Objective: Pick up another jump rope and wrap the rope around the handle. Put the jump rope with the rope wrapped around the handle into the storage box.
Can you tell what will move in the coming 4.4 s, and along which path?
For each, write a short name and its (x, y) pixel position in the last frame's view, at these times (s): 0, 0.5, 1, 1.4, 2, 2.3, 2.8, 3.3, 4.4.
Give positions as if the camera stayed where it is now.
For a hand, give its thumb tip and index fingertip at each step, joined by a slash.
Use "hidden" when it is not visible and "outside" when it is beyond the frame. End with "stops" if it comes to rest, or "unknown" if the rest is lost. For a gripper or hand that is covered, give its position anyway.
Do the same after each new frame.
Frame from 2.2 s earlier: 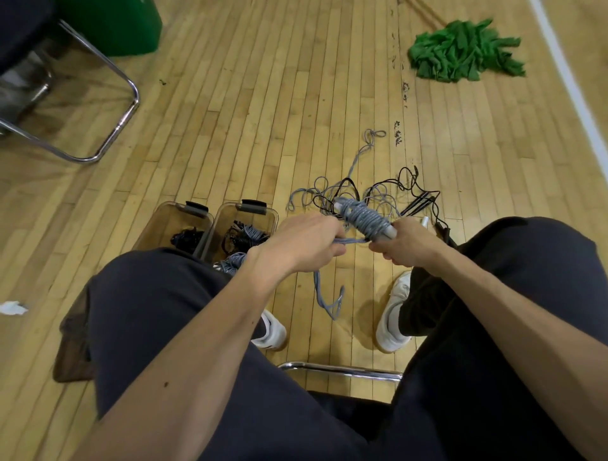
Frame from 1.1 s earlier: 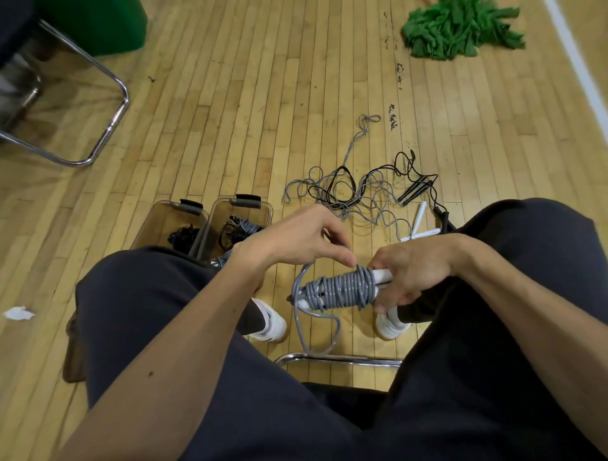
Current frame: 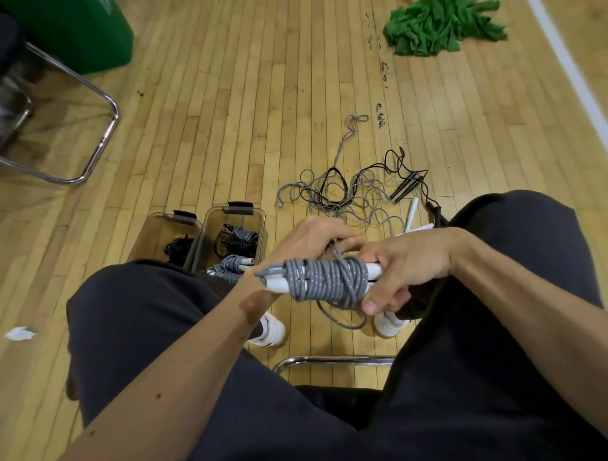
gray jump rope with white handles: (325, 279) (324, 206) (347, 192) (345, 219) (327, 317) (328, 265) (332, 192) (308, 200) (154, 235)
left hand: (356, 244)/(354, 245) (338, 233)/(344, 236) (329, 223)/(321, 242) (327, 235)/(309, 250) (355, 280)/(316, 260) (355, 240)/(328, 243) (319, 206)/(329, 215) (308, 198)/(316, 202) (167, 231)/(167, 237)
right hand: (363, 311)/(372, 305) (334, 257)/(344, 248) (354, 224)/(360, 224) (356, 245)/(364, 244) (369, 331)/(371, 321) (357, 312)/(353, 304) (337, 241)/(340, 234) (312, 226)/(319, 228) (160, 234)/(163, 236)

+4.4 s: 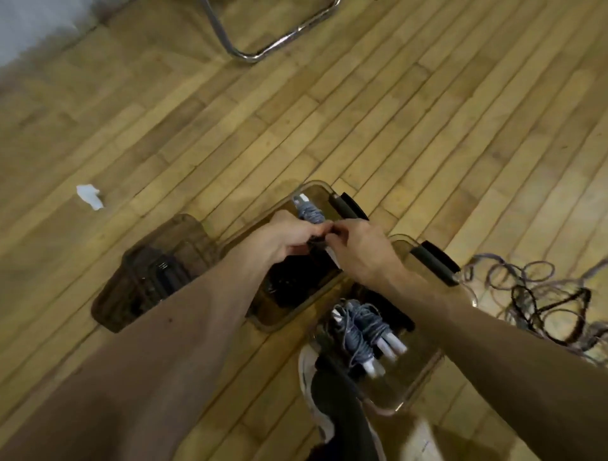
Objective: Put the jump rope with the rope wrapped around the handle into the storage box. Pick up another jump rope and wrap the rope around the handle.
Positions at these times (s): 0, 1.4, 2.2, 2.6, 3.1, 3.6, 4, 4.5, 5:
gray jump rope with white handles: (313, 218) (344, 240) stops
left hand: (334, 226)/(321, 226) outside outside unknown
right hand: (328, 232)/(325, 230) outside outside unknown

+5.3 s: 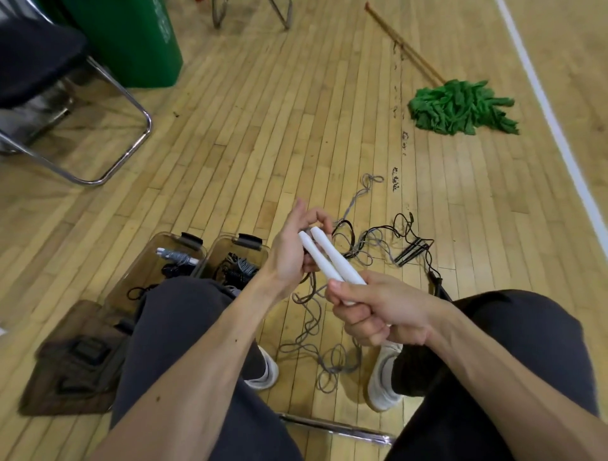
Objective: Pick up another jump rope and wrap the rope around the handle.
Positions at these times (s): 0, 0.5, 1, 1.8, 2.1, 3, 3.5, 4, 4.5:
gray jump rope with white handles: (332, 261) (366, 250) (351, 293) (356, 303) (361, 305) (415, 224) (388, 250) (357, 301) (364, 306)
left hand: (305, 199)/(328, 236) (351, 260)/(347, 272) (351, 295)/(342, 285) (388, 291)/(375, 283) (392, 284)/(376, 288) (383, 269)/(384, 273) (387, 282)/(360, 282) (378, 286)/(363, 283) (388, 281)/(382, 284)
right hand: (325, 285)/(340, 300) (357, 271)/(368, 282) (348, 307)/(359, 316) (360, 313)/(363, 330) (370, 318)/(380, 339) (428, 216)/(414, 260) (385, 243)/(399, 287) (354, 290)/(394, 322) (385, 299)/(385, 340)

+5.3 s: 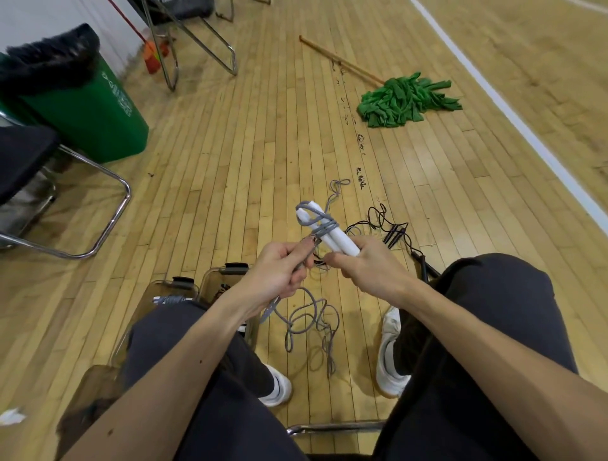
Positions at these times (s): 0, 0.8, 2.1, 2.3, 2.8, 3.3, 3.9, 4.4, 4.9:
gray jump rope with white handles: (326, 228) (331, 230) (308, 313) (309, 297) (313, 268) (348, 218) (323, 259) (300, 295) (317, 266)
left hand: (312, 239)/(311, 266) (318, 269)/(311, 281) (322, 272)/(314, 283) (328, 280)/(319, 287) (310, 274)/(312, 294) (306, 294)/(308, 313) (310, 251)/(296, 262) (328, 231)/(325, 246) (308, 269)/(308, 282)
right hand: (324, 254)/(337, 263) (333, 251)/(342, 259) (332, 352)/(339, 352) (315, 337)/(340, 345) (312, 261)/(333, 303) (350, 208)/(354, 250) (321, 256)/(347, 288) (300, 285)/(323, 325) (330, 260)/(332, 304)

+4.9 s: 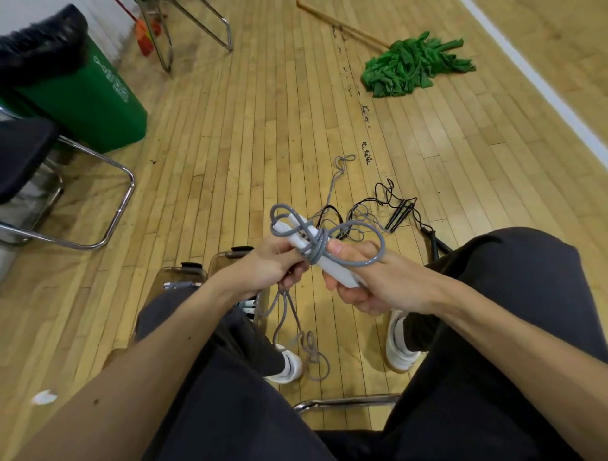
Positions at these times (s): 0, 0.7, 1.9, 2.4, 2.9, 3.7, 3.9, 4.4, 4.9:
gray jump rope with white handles: (316, 247) (336, 206) (310, 283) (314, 318) (333, 304) (329, 227) (337, 218) (336, 221) (326, 243)
left hand: (309, 250)/(309, 264) (318, 251)/(313, 287) (314, 256)/(297, 264) (311, 264)/(282, 254) (319, 264)/(285, 235) (328, 237)/(315, 266) (334, 235)/(315, 275) (328, 249)/(314, 285) (313, 273)/(298, 283)
right hand: (327, 240)/(332, 286) (331, 240)/(351, 247) (325, 302)/(336, 301) (336, 333)/(349, 328) (359, 306)/(360, 306) (331, 251)/(335, 261) (339, 245)/(352, 255) (345, 247)/(350, 243) (335, 266)/(339, 265)

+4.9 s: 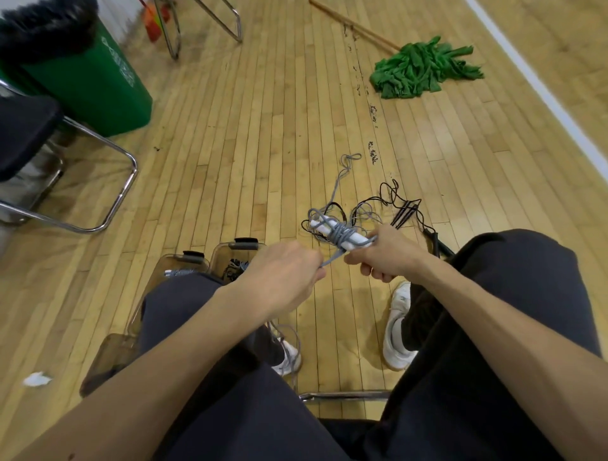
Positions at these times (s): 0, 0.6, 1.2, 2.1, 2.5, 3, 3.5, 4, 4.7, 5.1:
gray jump rope with white handles: (340, 234) (319, 273) (316, 287) (325, 248) (343, 214) (363, 203) (346, 220) (334, 280) (324, 298) (324, 244)
left hand: (328, 263)/(312, 272) (349, 263)/(333, 240) (342, 265)/(337, 270) (339, 241)/(347, 242) (335, 233)/(343, 251) (345, 245)/(330, 285) (358, 251)/(328, 264) (359, 259)/(334, 236) (359, 265)/(343, 259) (325, 254)/(333, 266)
right hand: (347, 258)/(351, 257) (331, 295)/(350, 294) (318, 303)/(343, 300) (325, 278)/(341, 273) (336, 259)/(348, 252) (360, 240)/(366, 230) (352, 250)/(359, 249) (353, 309)/(361, 307) (338, 324)/(344, 312) (340, 296)/(335, 285)

